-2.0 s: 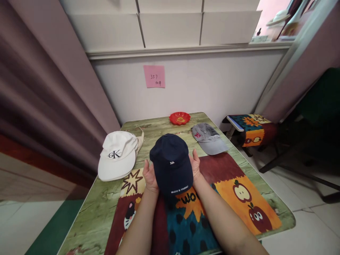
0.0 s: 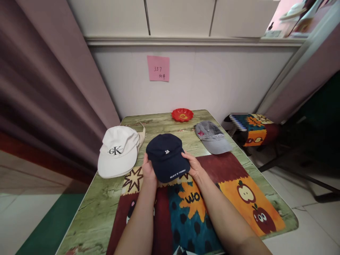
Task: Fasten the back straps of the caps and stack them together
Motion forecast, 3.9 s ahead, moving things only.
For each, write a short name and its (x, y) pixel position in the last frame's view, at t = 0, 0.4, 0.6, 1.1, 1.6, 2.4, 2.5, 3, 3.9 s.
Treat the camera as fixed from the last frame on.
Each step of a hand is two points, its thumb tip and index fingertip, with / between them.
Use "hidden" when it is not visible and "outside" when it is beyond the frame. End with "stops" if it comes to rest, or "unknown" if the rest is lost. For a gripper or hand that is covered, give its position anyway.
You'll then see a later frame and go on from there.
navy baseball cap: (167, 156) (180, 142) (177, 141) (176, 142) (177, 150) (174, 151) stops
left hand: (148, 153)/(157, 146) (165, 154)/(164, 146) (164, 154)/(160, 145) (161, 154)/(156, 146) (157, 149)/(160, 146) (167, 153)/(163, 153) (163, 154)/(164, 151) (162, 159)/(166, 152) (165, 151)/(167, 148)
right hand: (181, 154)/(178, 148) (187, 151)/(189, 141) (185, 152)/(186, 142) (187, 150)/(189, 140) (190, 149)/(190, 145) (182, 153)/(183, 143) (180, 153)/(180, 145) (184, 153)/(182, 151) (196, 148)/(193, 140)

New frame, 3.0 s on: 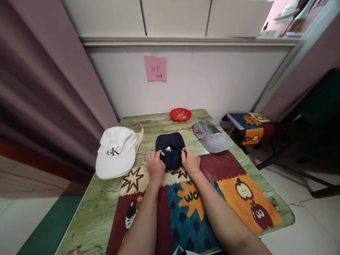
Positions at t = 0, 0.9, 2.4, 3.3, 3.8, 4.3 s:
left hand: (160, 159)/(164, 152) (163, 151)/(165, 148) (173, 153)/(174, 151) (165, 150)/(165, 152) (165, 148)/(164, 149) (168, 149)/(167, 149)
right hand: (183, 152)/(181, 151) (194, 148)/(191, 140) (175, 152)/(175, 153) (182, 150)/(179, 149) (173, 147)/(172, 150) (175, 147)/(174, 150)

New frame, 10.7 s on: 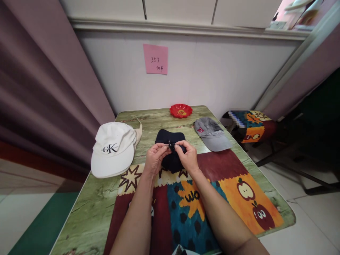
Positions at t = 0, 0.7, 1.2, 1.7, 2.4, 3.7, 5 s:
left hand: (167, 147)/(166, 147) (169, 147)/(167, 146) (171, 147)/(168, 147) (171, 148)/(169, 146) (170, 148)/(170, 147) (169, 150)/(168, 148) (161, 153)/(161, 147)
right hand: (177, 146)/(176, 146) (175, 148)/(174, 149) (179, 147)/(177, 146) (175, 148)/(174, 148) (179, 151)/(177, 151) (174, 153)/(171, 147) (176, 154)/(174, 152)

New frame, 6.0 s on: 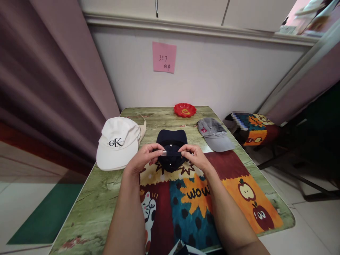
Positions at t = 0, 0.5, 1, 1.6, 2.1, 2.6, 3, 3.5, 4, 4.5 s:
navy baseball cap: (172, 150) (172, 150) (172, 150) (173, 150) (174, 151) (178, 149) (173, 157) (180, 149) (166, 131) (196, 121)
left hand: (164, 151)/(164, 153) (166, 154)/(165, 154) (166, 154)/(165, 155) (149, 143)/(150, 140) (158, 148)/(161, 146) (153, 138)/(159, 133) (141, 135)/(160, 130) (172, 146)/(174, 141) (162, 136)/(160, 130) (167, 141)/(169, 140)
right hand: (181, 153)/(179, 154) (182, 152)/(180, 154) (182, 152)/(179, 154) (195, 143)/(192, 137) (189, 146)/(186, 143) (195, 139)/(192, 137) (187, 142)/(186, 143) (195, 138)/(192, 138) (185, 143)/(183, 140) (212, 134)/(212, 131)

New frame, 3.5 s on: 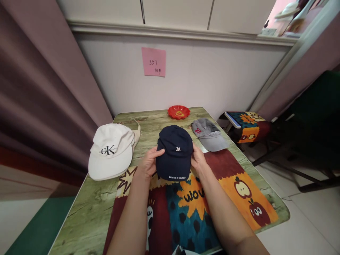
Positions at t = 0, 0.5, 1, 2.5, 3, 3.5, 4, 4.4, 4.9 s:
navy baseball cap: (175, 152) (159, 136) (189, 123) (211, 131) stops
white CK baseball cap: (111, 150) (111, 150) (111, 150) (111, 150) (111, 150) (111, 150) (112, 150) (113, 151) (112, 136)
left hand: (165, 150)/(168, 145) (155, 141)/(153, 135) (161, 145)/(163, 144) (159, 149)/(160, 148) (159, 150)/(159, 148) (162, 152)/(160, 153) (107, 135)/(98, 134) (103, 138)/(102, 140) (100, 125)/(97, 128)
right hand: (189, 141)/(186, 141) (179, 146)/(177, 143) (205, 135)/(205, 133) (218, 137)/(230, 133) (201, 129)/(206, 123) (201, 132)/(206, 130) (187, 150)/(186, 148) (189, 154)/(187, 152) (170, 153)/(166, 150)

